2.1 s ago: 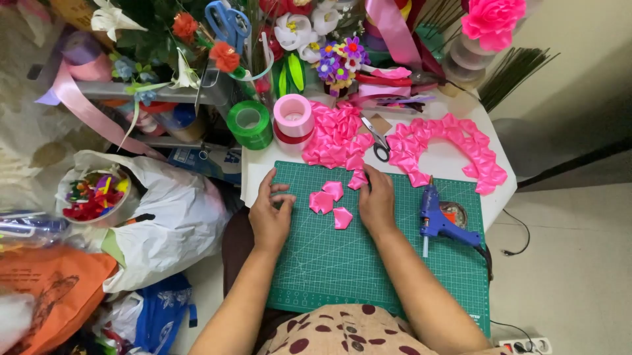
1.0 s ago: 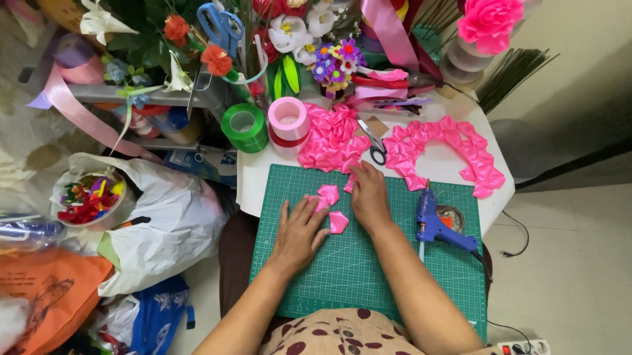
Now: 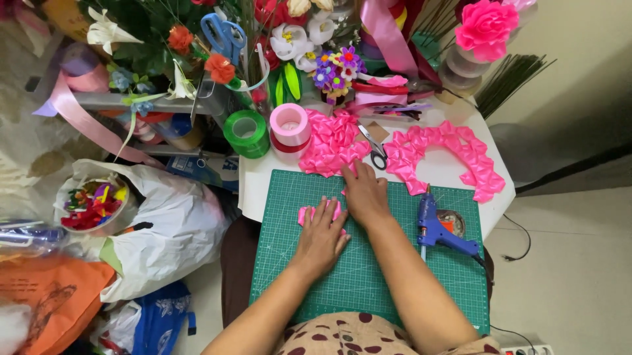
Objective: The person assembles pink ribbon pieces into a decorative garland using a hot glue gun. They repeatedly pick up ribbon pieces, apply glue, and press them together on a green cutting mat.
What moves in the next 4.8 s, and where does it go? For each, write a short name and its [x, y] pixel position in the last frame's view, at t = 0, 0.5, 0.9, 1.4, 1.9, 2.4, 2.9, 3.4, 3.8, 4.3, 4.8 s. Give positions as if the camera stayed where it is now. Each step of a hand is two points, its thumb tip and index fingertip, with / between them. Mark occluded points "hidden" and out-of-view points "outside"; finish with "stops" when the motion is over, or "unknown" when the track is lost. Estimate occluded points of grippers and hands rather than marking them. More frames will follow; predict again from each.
folded pink ribbon petal: [343, 233] [333, 238] [333, 238] [333, 238] [333, 238] [333, 238] [333, 238] [342, 251] stops
folded pink ribbon petal: [305, 215] [322, 259] stops
folded pink ribbon petal: [345, 191] [345, 194] [345, 216] [345, 216] [345, 216] hidden hidden hidden hidden hidden hidden
folded pink ribbon petal: hidden hidden hidden [347, 162] [349, 189] [340, 207] [340, 207] hidden hidden hidden hidden
left hand: [350, 235]/[346, 212] [322, 195]/[320, 181] [323, 173]/[324, 156] [323, 171]/[323, 163] [312, 158]/[314, 155] [318, 196]/[323, 191] [332, 209]/[335, 196] [352, 236]/[350, 223] [335, 204]/[340, 201] [378, 159]/[378, 159] [370, 149]/[373, 142]
right hand: [349, 187]/[342, 168] [345, 204]/[346, 189] [338, 175]/[346, 152] [339, 166]/[344, 153] [342, 193]/[344, 181] [357, 203]/[350, 194] [357, 180]/[340, 172] [333, 173]/[321, 169] [341, 191]/[338, 182] [383, 271]/[377, 258] [413, 295]/[402, 283]

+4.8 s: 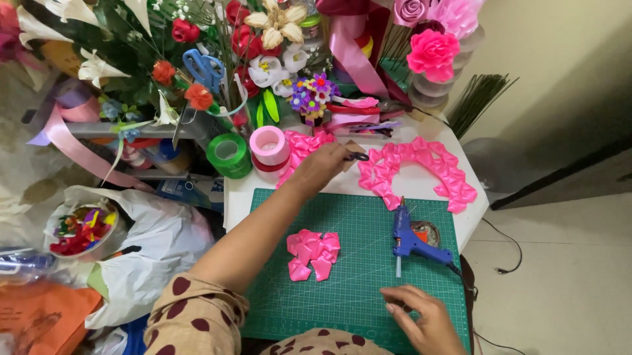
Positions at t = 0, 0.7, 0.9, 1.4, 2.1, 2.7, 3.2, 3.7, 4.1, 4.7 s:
blue hot glue gun: [408, 240] [408, 240] [408, 240] [408, 240] [408, 240] [408, 240] [406, 241] [422, 248] [390, 279] [388, 278]
black-handled scissors: [355, 156] [356, 103] [395, 107] [383, 106] [372, 110] stops
folded pink ribbon petal: hidden hidden hidden hidden [328, 241] [335, 245] [317, 230] [316, 228] [323, 234] [325, 239]
left hand: [346, 165]/[347, 159] [381, 112]/[386, 111] [388, 116]/[394, 116] [377, 127]/[394, 115] [333, 286]/[313, 223] [335, 245]/[334, 236] [318, 230]/[321, 224] [318, 231]/[318, 223] [326, 235]/[324, 232] [333, 248]/[329, 237]
right hand: [389, 304]/[379, 293] [382, 325]/[374, 308] [383, 331]/[374, 314] [395, 336]/[383, 321] [337, 248]/[333, 241] [338, 261]/[337, 254] [423, 261]/[422, 231] [418, 265]/[421, 262] [382, 293]/[382, 276] [382, 292]/[381, 280]

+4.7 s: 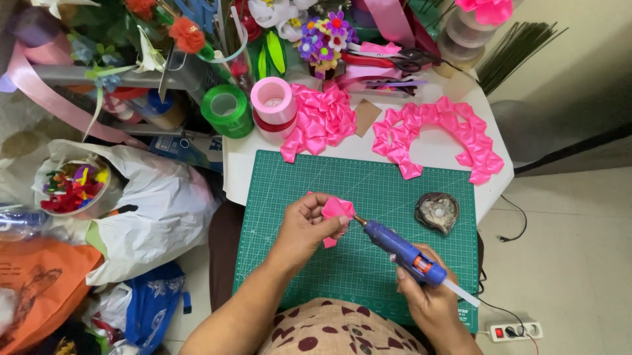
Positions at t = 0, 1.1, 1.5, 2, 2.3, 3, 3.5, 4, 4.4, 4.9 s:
blue hot glue gun: [405, 253] [405, 254] [441, 215] [439, 211] [400, 210] [389, 198] stops
small dark glue gun dish: [436, 213] [436, 213] [436, 213] [436, 213] [387, 208] [395, 184] stops
folded pink ribbon petal: [330, 242] [330, 242] [330, 242] [330, 242] [330, 242] [330, 242] [328, 236] [344, 232] [352, 229] [352, 228]
folded pink ribbon petal: [338, 209] [338, 211] [325, 207] [299, 197] [295, 197] [295, 197] [296, 200] [318, 208] [322, 212] [326, 217]
left hand: [346, 220]/[341, 207] [344, 219]/[341, 210] [332, 214]/[326, 210] [308, 204]/[305, 195] [302, 203]/[300, 195] [303, 202]/[300, 193] [302, 205]/[300, 196] [326, 216]/[322, 209] [328, 221]/[326, 217] [334, 225]/[334, 218]
right hand: [397, 268]/[396, 255] [400, 267]/[401, 264] [445, 232]/[451, 210] [440, 236]/[452, 198] [414, 234]/[413, 192] [345, 250]/[334, 245] [335, 243]/[332, 242] [350, 227]/[341, 222] [364, 230]/[350, 216] [347, 237]/[347, 218]

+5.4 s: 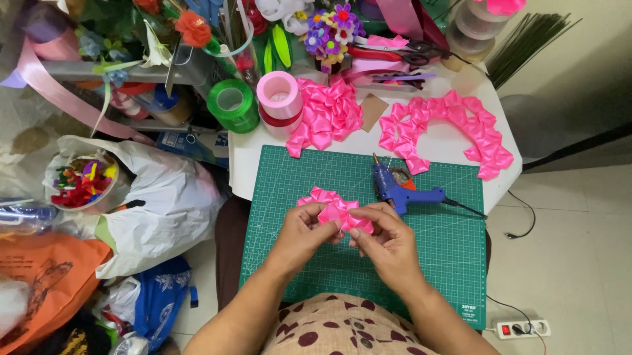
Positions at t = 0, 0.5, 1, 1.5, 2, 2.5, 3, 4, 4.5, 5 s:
folded pink ribbon petal: [357, 223] [358, 223] [357, 223] [355, 224] [355, 226] [357, 229] [357, 228] [335, 203] [329, 197] [324, 187]
folded pink ribbon petal: [333, 215] [334, 218] [332, 220] [330, 221] [329, 220] [332, 221] [334, 222] [313, 197] [305, 189] [298, 182]
left hand: [341, 223]/[346, 217] [343, 227]/[345, 220] [346, 231]/[345, 222] [344, 232]/[341, 223] [349, 231]/[344, 221] [349, 231]/[343, 216] [351, 230]/[344, 217] [341, 217]/[332, 211] [329, 207]/[322, 202] [324, 197]/[316, 193]
right hand: [351, 230]/[349, 214] [355, 228]/[353, 212] [352, 228]/[350, 211] [345, 231]/[350, 213] [348, 228]/[351, 216] [349, 228]/[355, 209] [353, 225]/[356, 207] [375, 212]/[379, 196] [430, 188]/[423, 181] [413, 212]/[406, 185]

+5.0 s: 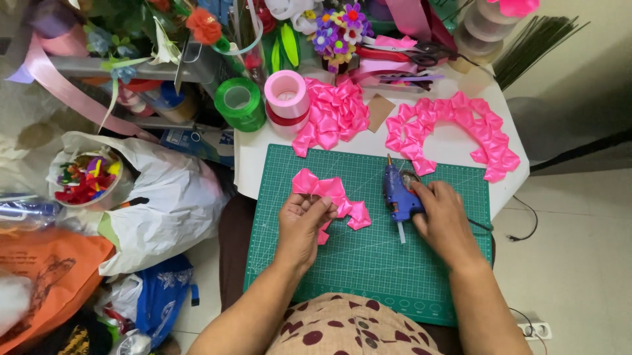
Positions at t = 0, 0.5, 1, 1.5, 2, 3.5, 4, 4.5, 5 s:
blue hot glue gun: [401, 198] [397, 237] [394, 234] [393, 234] [402, 196] [403, 189] stops
folded pink ribbon petal: [332, 188] [335, 183] [338, 186] [335, 187] [315, 180] [316, 186] [336, 196] [339, 201] [341, 203]
folded pink ribbon petal: [305, 182] [307, 180] [309, 184] [309, 183] [289, 179] [292, 185] [311, 197] [313, 205] [315, 208]
folded pink ribbon petal: hidden hidden hidden hidden hidden [365, 224] [362, 213] [365, 211] [366, 209]
left hand: [331, 198]/[322, 194] [334, 194]/[325, 185] [337, 198]/[328, 186] [336, 198]/[328, 186] [316, 190]/[304, 189] [318, 194]/[308, 195] [342, 204]/[332, 197] [345, 208]/[336, 196] [347, 210]/[344, 204]
right hand: [419, 214]/[412, 186] [392, 250]/[396, 233] [387, 247]/[392, 238] [387, 247]/[392, 241] [416, 208]/[413, 185] [381, 222]/[363, 219] [361, 212]/[375, 199] [362, 209]/[379, 193] [363, 208]/[380, 193]

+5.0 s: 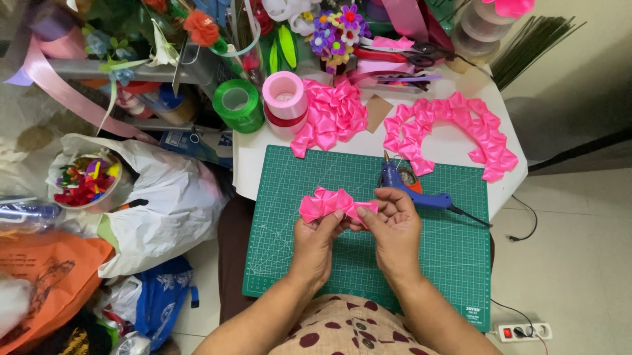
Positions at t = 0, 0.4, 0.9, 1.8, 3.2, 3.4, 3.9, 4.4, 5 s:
blue hot glue gun: [399, 187] [399, 187] [399, 187] [399, 187] [398, 196] [405, 217] [387, 233] [387, 234] [395, 188]
folded pink ribbon petal: [338, 203] [338, 203] [336, 206] [333, 206] [313, 189] [306, 184] [306, 181] [307, 181] [288, 179]
folded pink ribbon petal: [312, 208] [312, 208] [310, 209] [312, 206] [292, 195] [286, 189] [285, 187] [286, 187] [270, 187]
folded pink ribbon petal: [363, 209] [364, 210] [363, 212] [360, 219] [336, 199] [331, 190] [331, 186] [332, 187] [314, 185]
left hand: [345, 210]/[341, 204] [346, 211]/[343, 205] [355, 217]/[343, 202] [354, 221]/[339, 204] [338, 207]/[325, 203] [330, 199]/[320, 197] [330, 197]/[321, 189] [332, 197]/[323, 189] [316, 191]/[303, 188]
right hand: [360, 208]/[377, 193] [360, 209]/[377, 194] [358, 210]/[375, 194] [352, 216]/[366, 192] [415, 212]/[412, 186] [399, 233]/[405, 228] [382, 247]/[386, 236] [380, 246]/[382, 240] [408, 202]/[404, 174]

